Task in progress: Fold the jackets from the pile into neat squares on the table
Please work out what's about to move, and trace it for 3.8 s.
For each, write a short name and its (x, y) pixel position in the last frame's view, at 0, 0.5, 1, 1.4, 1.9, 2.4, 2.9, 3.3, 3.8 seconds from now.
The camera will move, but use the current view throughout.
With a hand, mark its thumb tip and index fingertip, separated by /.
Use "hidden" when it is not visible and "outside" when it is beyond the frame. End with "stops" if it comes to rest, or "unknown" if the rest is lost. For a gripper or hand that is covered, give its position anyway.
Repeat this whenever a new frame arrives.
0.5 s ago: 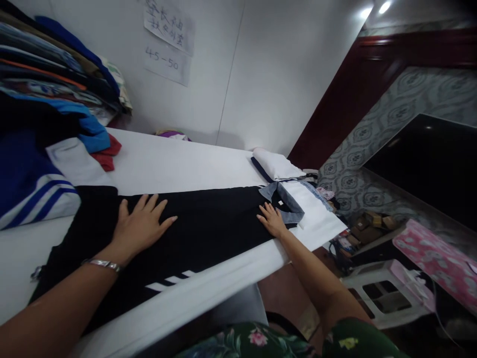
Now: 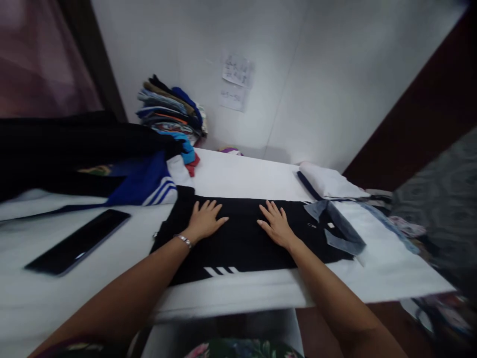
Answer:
left hand: (227, 218)/(221, 206) (192, 196)/(189, 196) (189, 203)/(177, 209) (186, 203)/(176, 210) (170, 238)/(164, 230) (173, 253)/(171, 246) (171, 253)/(172, 252) (175, 229)/(178, 220) (177, 231)/(172, 236)

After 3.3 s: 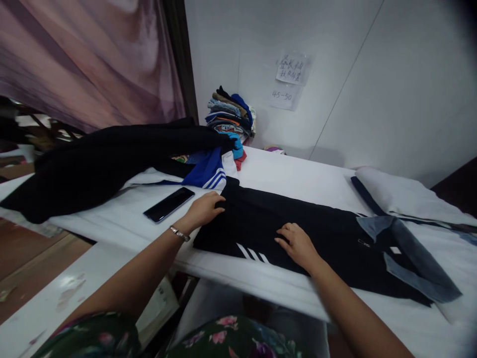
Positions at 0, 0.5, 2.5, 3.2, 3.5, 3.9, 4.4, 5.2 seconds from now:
black jacket with white stripes and gray collar: (283, 231) (281, 231) (259, 221) (267, 223) (264, 222) (266, 225) (264, 226) (262, 227)
left hand: (222, 208)/(224, 202) (224, 210)/(219, 213) (228, 194)/(224, 181) (266, 215)/(266, 216) (257, 192)/(259, 192) (249, 191)/(246, 193) (245, 190)/(247, 188) (214, 192)/(206, 194)
right hand: (277, 238)/(275, 234) (280, 238)/(278, 242) (333, 233)/(327, 226) (319, 219)/(310, 213) (323, 205)/(318, 201) (327, 210)/(326, 206) (296, 216)/(297, 209) (255, 219)/(256, 207)

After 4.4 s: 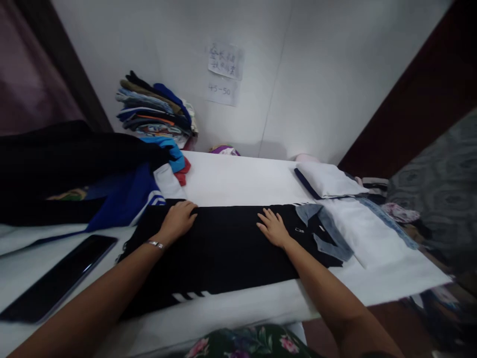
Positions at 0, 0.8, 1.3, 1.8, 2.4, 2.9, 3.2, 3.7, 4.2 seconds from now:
black jacket with white stripes and gray collar: (227, 248) (225, 252) (221, 253) (232, 253) (275, 243) (280, 244) (274, 242) stops
left hand: (196, 213)/(199, 209) (151, 231)/(140, 234) (153, 236)/(153, 229) unknown
right hand: (257, 225)/(257, 215) (214, 247)/(214, 230) (209, 247)/(208, 227) (234, 218)/(229, 204) (300, 214)/(275, 211) (310, 219)/(290, 219) (306, 220)/(303, 214) (309, 230)/(307, 211) (307, 226)/(305, 207)

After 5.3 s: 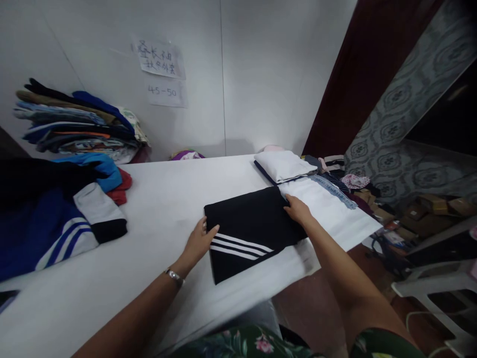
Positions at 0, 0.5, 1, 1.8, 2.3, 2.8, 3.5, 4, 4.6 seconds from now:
black jacket with white stripes and gray collar: (250, 229) (233, 229) (213, 237) (214, 237) (212, 237) (215, 237) (214, 240) (217, 238) (215, 236)
left hand: (217, 225)/(210, 216) (204, 215)/(202, 209) (191, 230)/(183, 215) (195, 238)/(195, 226) (184, 285)/(187, 274) (158, 286)/(171, 288) (165, 255)/(160, 264) (178, 212)/(175, 211) (172, 203)/(170, 212)
right hand: (283, 208)/(282, 194) (267, 219)/(268, 207) (231, 217)/(231, 202) (234, 223)/(232, 212) (261, 257)/(244, 244) (266, 259)/(249, 245) (241, 274)/(234, 254) (241, 273)/(233, 253) (247, 210)/(248, 202)

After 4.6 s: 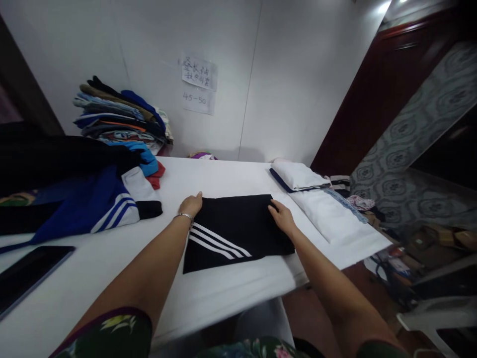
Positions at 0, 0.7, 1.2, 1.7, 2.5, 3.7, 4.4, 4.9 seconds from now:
left hand: (202, 193)/(197, 201) (204, 196)/(198, 201) (205, 199)/(199, 199) (223, 212)/(215, 205) (229, 270)/(233, 244) (222, 253)/(224, 249) (226, 263)/(226, 247) (227, 262)/(227, 248)
right hand: (270, 207)/(269, 201) (268, 198)/(268, 197) (269, 198)/(268, 199) (269, 197)/(268, 198) (292, 244)/(291, 236) (283, 253)/(280, 239) (286, 258)/(285, 256) (289, 251)/(285, 254)

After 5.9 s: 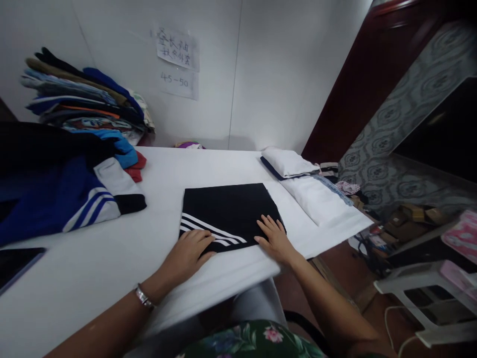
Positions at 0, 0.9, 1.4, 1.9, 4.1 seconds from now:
black jacket with white stripes and gray collar: (230, 216) (229, 216) (233, 221) (227, 221) (246, 211)
left hand: (214, 253)/(215, 241) (213, 255)/(217, 242) (214, 200)/(207, 191) (211, 200)/(203, 193) unknown
right hand: (257, 237)/(256, 221) (252, 203)/(258, 194) (253, 205)/(258, 196) (245, 196)/(250, 186) (294, 201)/(290, 186)

